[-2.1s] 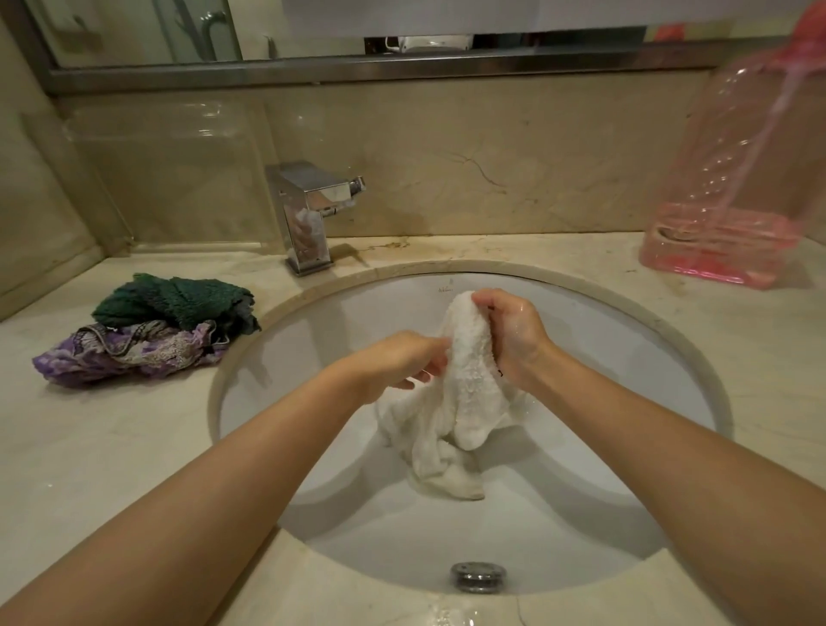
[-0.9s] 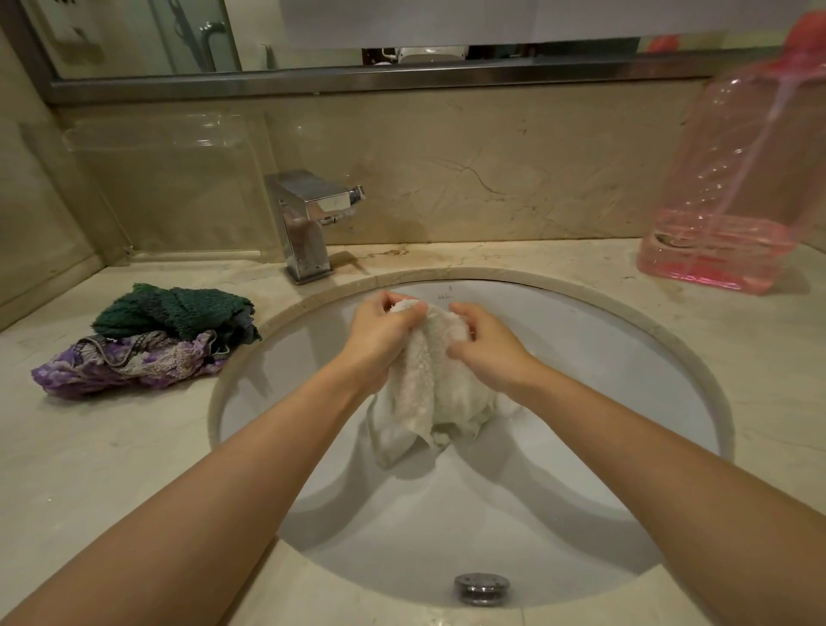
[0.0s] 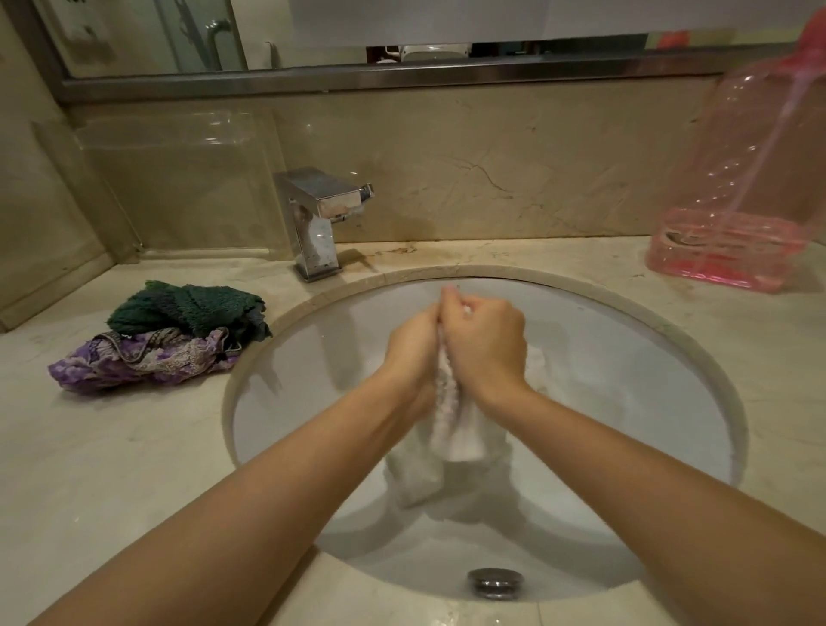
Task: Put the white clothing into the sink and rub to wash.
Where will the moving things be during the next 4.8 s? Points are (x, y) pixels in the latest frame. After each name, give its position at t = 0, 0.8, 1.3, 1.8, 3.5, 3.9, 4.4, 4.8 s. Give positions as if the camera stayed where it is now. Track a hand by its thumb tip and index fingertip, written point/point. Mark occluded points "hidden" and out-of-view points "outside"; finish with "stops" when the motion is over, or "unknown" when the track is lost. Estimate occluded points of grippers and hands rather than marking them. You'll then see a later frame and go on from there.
white cloth: (452, 407) (457, 414) (458, 426) (492, 439) (461, 417) (443, 417) (459, 422) (448, 417)
left hand: (459, 312)/(468, 330) (444, 327)/(461, 348) (466, 319)/(498, 350) (496, 413)/(468, 390) (434, 310)/(453, 328) (426, 319)/(440, 323) unknown
right hand: (451, 278)/(457, 330) (444, 284)/(458, 337) (475, 293)/(486, 337) (474, 369)/(495, 379) (426, 277)/(450, 328) (444, 301)/(455, 336) (459, 296)/(475, 328) (465, 298)/(480, 333)

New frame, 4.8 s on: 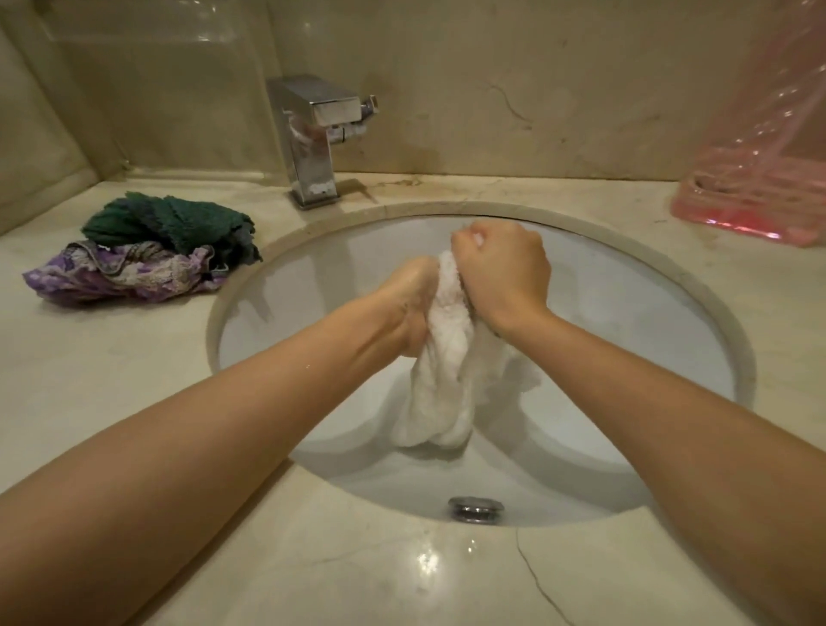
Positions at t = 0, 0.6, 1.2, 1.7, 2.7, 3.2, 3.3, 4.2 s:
white cloth: (443, 355) (413, 337) (459, 331) (472, 327) (466, 358) (445, 367) (464, 363) (459, 355)
left hand: (444, 272)/(459, 286) (389, 227)/(425, 279) (484, 302)/(472, 291) (428, 261)/(441, 272) (436, 262)/(448, 262) (443, 280)/(429, 269) (472, 254)/(441, 258) (442, 277)/(445, 277)
right hand: (470, 232)/(482, 269) (427, 296)/(418, 271) (479, 247)/(492, 266) (467, 250)/(473, 299) (444, 210)/(464, 245) (428, 222)/(444, 253) (440, 225)/(457, 256) (459, 224)/(476, 247)

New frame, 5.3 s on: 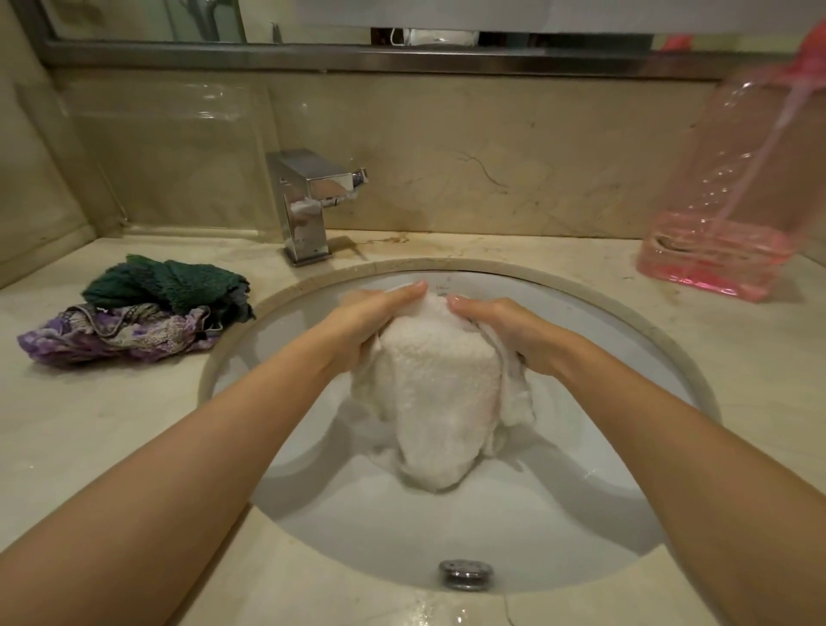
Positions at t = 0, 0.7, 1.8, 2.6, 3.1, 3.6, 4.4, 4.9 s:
white cloth: (441, 387) (437, 418) (433, 376) (412, 366) (440, 364) (433, 381) (448, 360) (472, 354)
left hand: (436, 286)/(423, 308) (405, 296)/(444, 317) (395, 297)/(414, 325) (406, 283)/(429, 308) (441, 303)/(465, 318) (421, 304)/(451, 312) (412, 293)/(423, 312) (449, 291)/(459, 320)
right hand: (440, 298)/(436, 328) (409, 272)/(427, 328) (428, 315)/(423, 330) (387, 268)/(404, 325) (444, 258)/(456, 301) (410, 275)/(427, 324) (451, 369)/(442, 366) (469, 298)/(467, 309)

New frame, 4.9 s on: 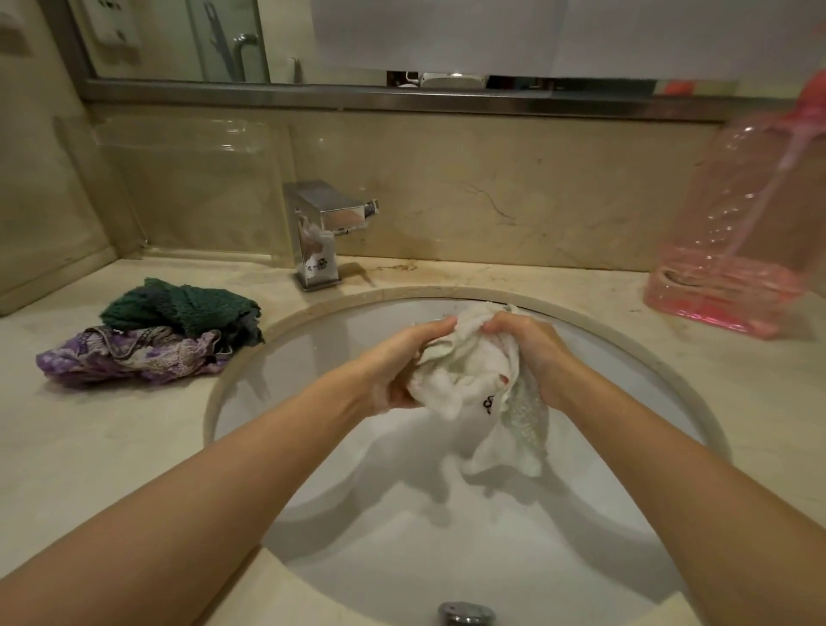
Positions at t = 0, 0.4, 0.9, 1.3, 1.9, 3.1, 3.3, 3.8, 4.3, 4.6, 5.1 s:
white cloth: (478, 385) (433, 395) (409, 400) (432, 410) (439, 367) (463, 383) (459, 385) (460, 385) (426, 398) (436, 430) (447, 413)
left hand: (455, 321)/(465, 349) (420, 322)/(461, 325) (404, 329)/(427, 341) (419, 322)/(441, 338) (411, 320)/(440, 342) (436, 322)/(451, 355) (437, 324)/(446, 332) (407, 289)/(408, 332) (416, 334)/(415, 346) (413, 332)/(421, 347) (388, 290)/(389, 307)
right hand: (475, 327)/(473, 338) (423, 294)/(421, 334) (385, 325)/(398, 365) (399, 318)/(405, 354) (440, 303)/(454, 343) (467, 318)/(458, 323) (478, 361)/(459, 349) (474, 324)/(476, 341) (415, 332)/(427, 372) (410, 345)/(413, 383) (431, 324)/(428, 355)

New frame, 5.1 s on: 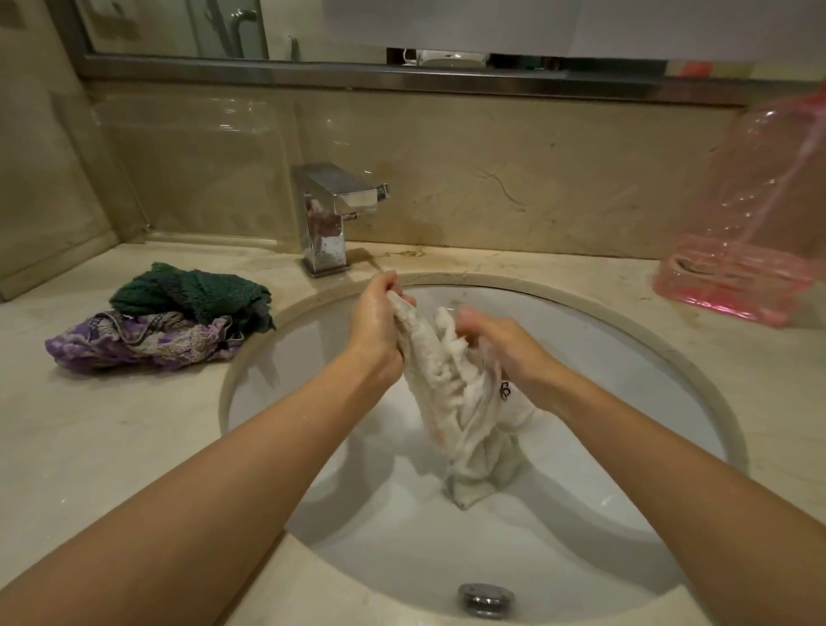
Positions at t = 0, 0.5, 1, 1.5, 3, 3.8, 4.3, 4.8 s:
white cloth: (460, 400) (465, 387) (477, 395) (507, 346) (472, 342) (456, 331) (459, 335) (474, 372)
left hand: (400, 276)/(402, 293) (363, 309)/(380, 316) (397, 250)/(454, 283) (520, 375)/(434, 285) (452, 348)/(444, 236) (442, 361)/(446, 334) (448, 379)/(452, 361) (453, 367)/(458, 334)
right hand: (444, 311)/(440, 342) (545, 287)/(545, 300) (452, 334)/(470, 342) (533, 235)/(523, 247) (451, 367)/(446, 370) (471, 348)/(478, 322) (490, 344)/(487, 324) (483, 419)/(467, 378)

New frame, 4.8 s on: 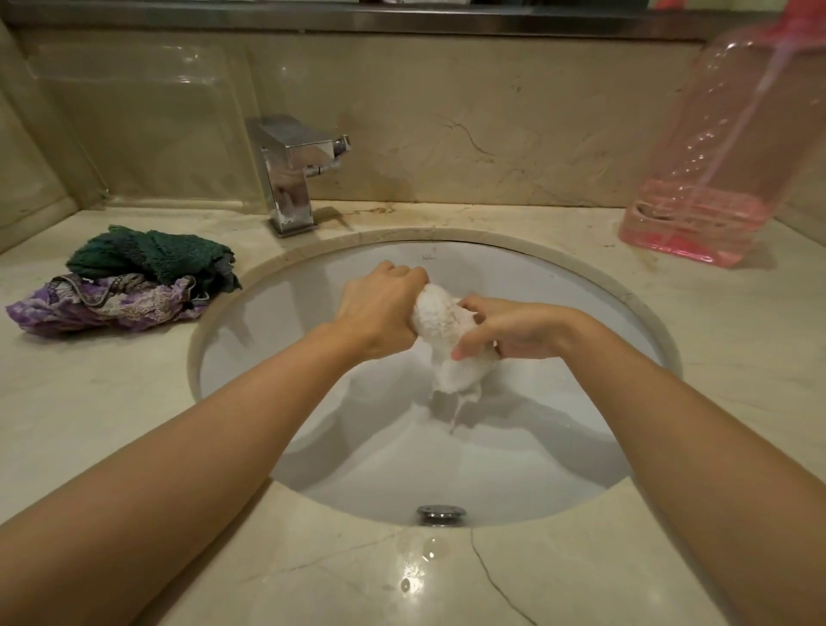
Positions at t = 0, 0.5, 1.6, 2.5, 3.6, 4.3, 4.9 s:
white cloth: (441, 323) (478, 276) (459, 251) (478, 275) (501, 255) (506, 246) (490, 281)
left hand: (422, 319)/(426, 287) (441, 243)/(470, 231) (417, 264)/(421, 258) (449, 314)/(463, 293) (470, 298)/(468, 280) (511, 303)/(490, 275) (487, 319)/(478, 290)
right hand: (448, 365)/(435, 329) (468, 325)/(473, 305) (462, 254)/(465, 237) (497, 279)/(488, 260) (537, 241)/(523, 232) (525, 208)/(519, 207) (504, 308)/(509, 254)

